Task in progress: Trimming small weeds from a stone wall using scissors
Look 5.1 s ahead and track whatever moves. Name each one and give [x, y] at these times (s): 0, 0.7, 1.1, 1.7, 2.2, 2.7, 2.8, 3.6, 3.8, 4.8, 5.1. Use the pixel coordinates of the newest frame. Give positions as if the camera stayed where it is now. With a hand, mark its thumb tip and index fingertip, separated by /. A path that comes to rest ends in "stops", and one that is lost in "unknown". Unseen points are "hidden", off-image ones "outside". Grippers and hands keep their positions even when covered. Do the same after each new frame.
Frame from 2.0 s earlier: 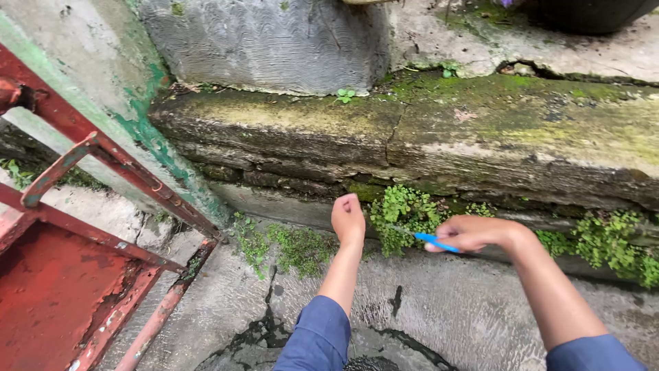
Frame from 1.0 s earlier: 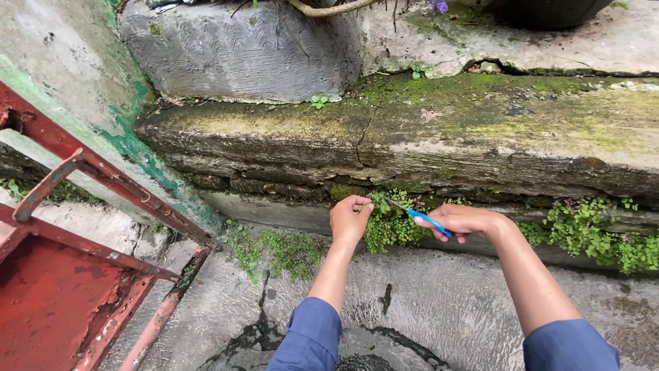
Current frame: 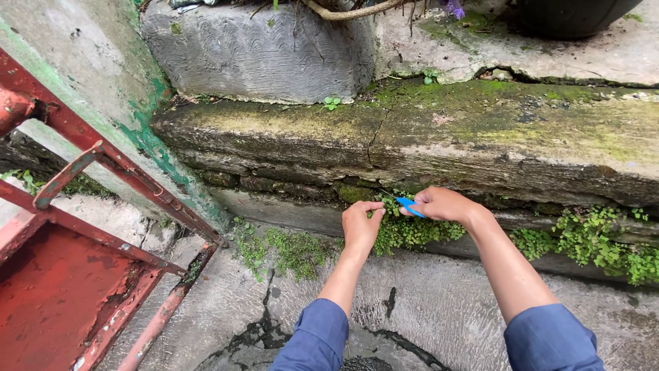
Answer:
blue-handled scissors: [406, 203] [433, 217] [436, 219] [435, 221] [427, 217] [440, 221] [441, 225] [408, 211] [400, 210] [442, 209] [460, 214]
left hand: [380, 211]/[381, 205] [354, 229]/[354, 223] [371, 193]/[368, 197] [392, 219]/[393, 214] [390, 220]/[390, 215] [365, 221]/[366, 216] [340, 231]/[343, 228] [376, 206]/[372, 204] [371, 206]/[370, 204] [404, 209]/[385, 200] [412, 209]/[392, 199]
right hand: [408, 210]/[425, 216] [438, 225]/[459, 234] [438, 228]/[462, 242] [431, 226]/[456, 242] [426, 224]/[447, 236] [441, 230]/[464, 242] [443, 232]/[467, 244] [405, 220]/[428, 231] [399, 219]/[420, 228] [457, 223]/[472, 216] [471, 237]/[486, 228]

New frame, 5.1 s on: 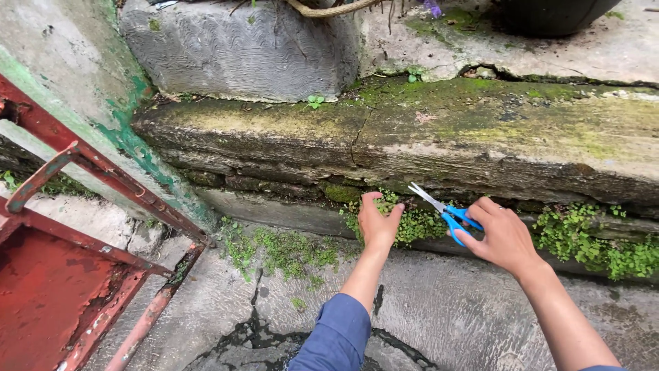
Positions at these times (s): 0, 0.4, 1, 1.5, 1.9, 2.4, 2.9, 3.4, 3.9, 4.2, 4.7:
blue-handled scissors: [446, 210] [436, 225] [407, 213] [426, 219] [415, 213] [427, 220] [424, 222] [416, 222] [399, 217] [392, 219] [394, 223]
left hand: [399, 206]/[379, 196] [379, 205]/[378, 201] [379, 208]/[378, 205] [381, 208]/[379, 205] [383, 209]/[381, 207] [353, 223]/[350, 218] [337, 220]/[334, 212] [370, 207]/[369, 200] [361, 210]/[353, 207] [365, 213]/[359, 211] [361, 224]/[352, 223]
right hand: [456, 233]/[471, 225] [442, 239]/[455, 245] [407, 219]/[425, 232] [424, 226]/[444, 243] [414, 218]/[435, 229] [427, 226]/[450, 243] [425, 229]/[446, 245] [417, 230]/[435, 246] [399, 223]/[418, 238] [396, 227]/[413, 235] [397, 231]/[416, 241]

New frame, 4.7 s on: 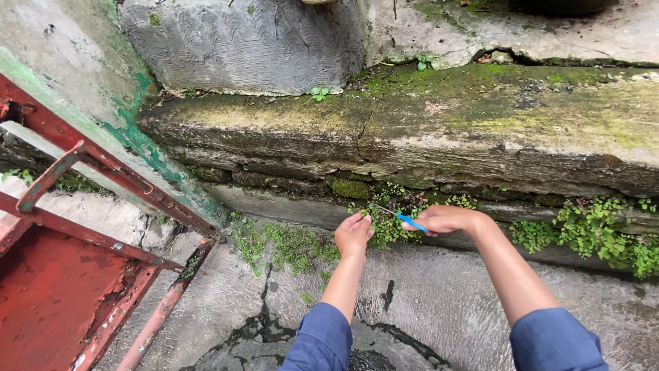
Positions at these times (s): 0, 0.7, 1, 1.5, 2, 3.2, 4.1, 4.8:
blue-handled scissors: [404, 217] [388, 213] [392, 221] [407, 217] [381, 214] [390, 215] [382, 212] [378, 212]
left hand: [369, 218]/[360, 216] [369, 220]/[364, 218] [355, 217]/[346, 217] [361, 210]/[357, 210] [361, 213]/[357, 212] [348, 206]/[346, 209] [351, 213]/[351, 210] [335, 226]/[330, 222]
right hand: [406, 225]/[426, 235] [386, 217]/[405, 226] [394, 225]/[411, 232] [412, 226]/[430, 236] [376, 221]/[399, 229] [388, 223]/[410, 236] [379, 219]/[400, 227] [381, 218]/[400, 222]

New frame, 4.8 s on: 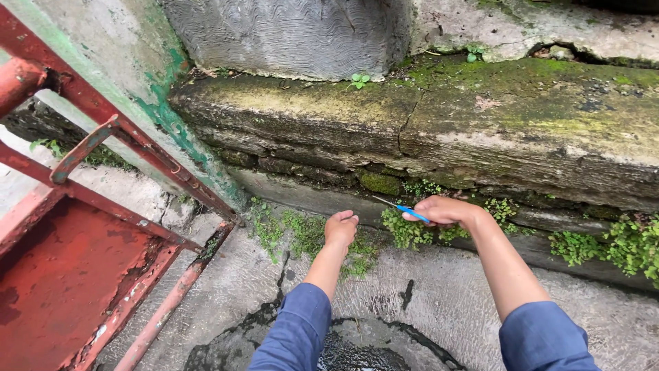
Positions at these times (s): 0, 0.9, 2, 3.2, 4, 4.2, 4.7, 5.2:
blue-handled scissors: [405, 209] [407, 206] [389, 207] [374, 200] [371, 192] [365, 193] [364, 190] [352, 198]
left hand: [355, 219]/[350, 215] [353, 217]/[351, 213] [350, 219]/[348, 214] [348, 215]/[345, 209] [336, 206]/[334, 199] [336, 207]/[334, 202] [336, 207]/[335, 201] [332, 213]/[330, 208]
right hand: [407, 215]/[427, 221] [405, 212]/[426, 226] [387, 211]/[406, 221] [369, 204]/[393, 216] [368, 199]/[390, 211] [362, 200]/[385, 210] [367, 197]/[388, 205] [348, 203]/[371, 213]

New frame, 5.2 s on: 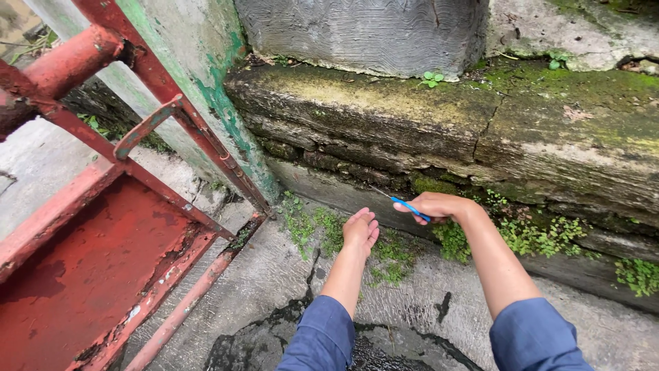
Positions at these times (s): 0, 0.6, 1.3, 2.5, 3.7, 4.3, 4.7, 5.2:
blue-handled scissors: [401, 202] [394, 197] [407, 201] [404, 222] [588, 233] [558, 235] [552, 221] [554, 224]
left hand: [370, 215]/[366, 210] [367, 217]/[363, 212] [360, 219]/[358, 214] [360, 218]/[358, 213] [509, 184]/[489, 189] [495, 205]/[486, 202] stops
right hand: [396, 207]/[419, 220] [387, 201]/[408, 217] [404, 205]/[426, 221] [405, 228]/[424, 234] [590, 247]/[617, 270] [567, 249]/[585, 268] [555, 231]/[584, 249] [557, 232]/[586, 248]

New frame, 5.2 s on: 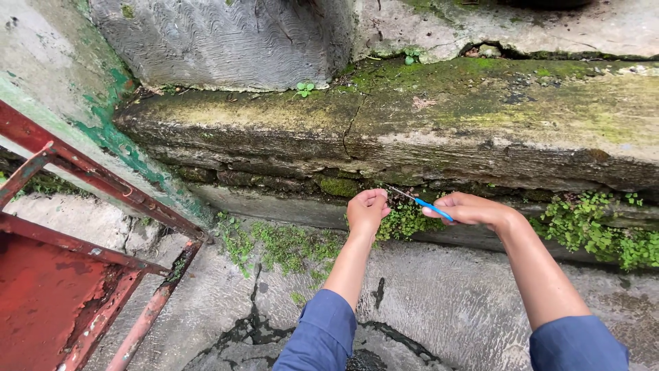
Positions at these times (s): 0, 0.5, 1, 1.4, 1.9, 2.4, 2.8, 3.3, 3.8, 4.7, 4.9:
blue-handled scissors: [423, 203] [418, 204] [430, 210] [427, 207] [419, 201] [438, 210] [429, 200] [432, 203] [428, 211] [415, 244] [416, 222]
left hand: [384, 196]/[383, 193] [381, 199]/[380, 196] [385, 188]/[370, 183] [379, 189]/[374, 190] [381, 194]/[378, 193] [371, 204]/[370, 202] [364, 204]/[362, 201] [365, 212]/[358, 205] [376, 213]/[370, 205] [369, 220]/[366, 212] [369, 224]/[365, 219]
right hand: [425, 210]/[450, 219] [417, 208]/[436, 220] [433, 218]/[454, 235] [427, 213]/[448, 230] [420, 208]/[443, 217] [441, 218]/[463, 232] [427, 204]/[451, 217] [431, 209]/[457, 220] [428, 218]/[452, 232] [424, 252]/[446, 259] [423, 229]/[443, 244]

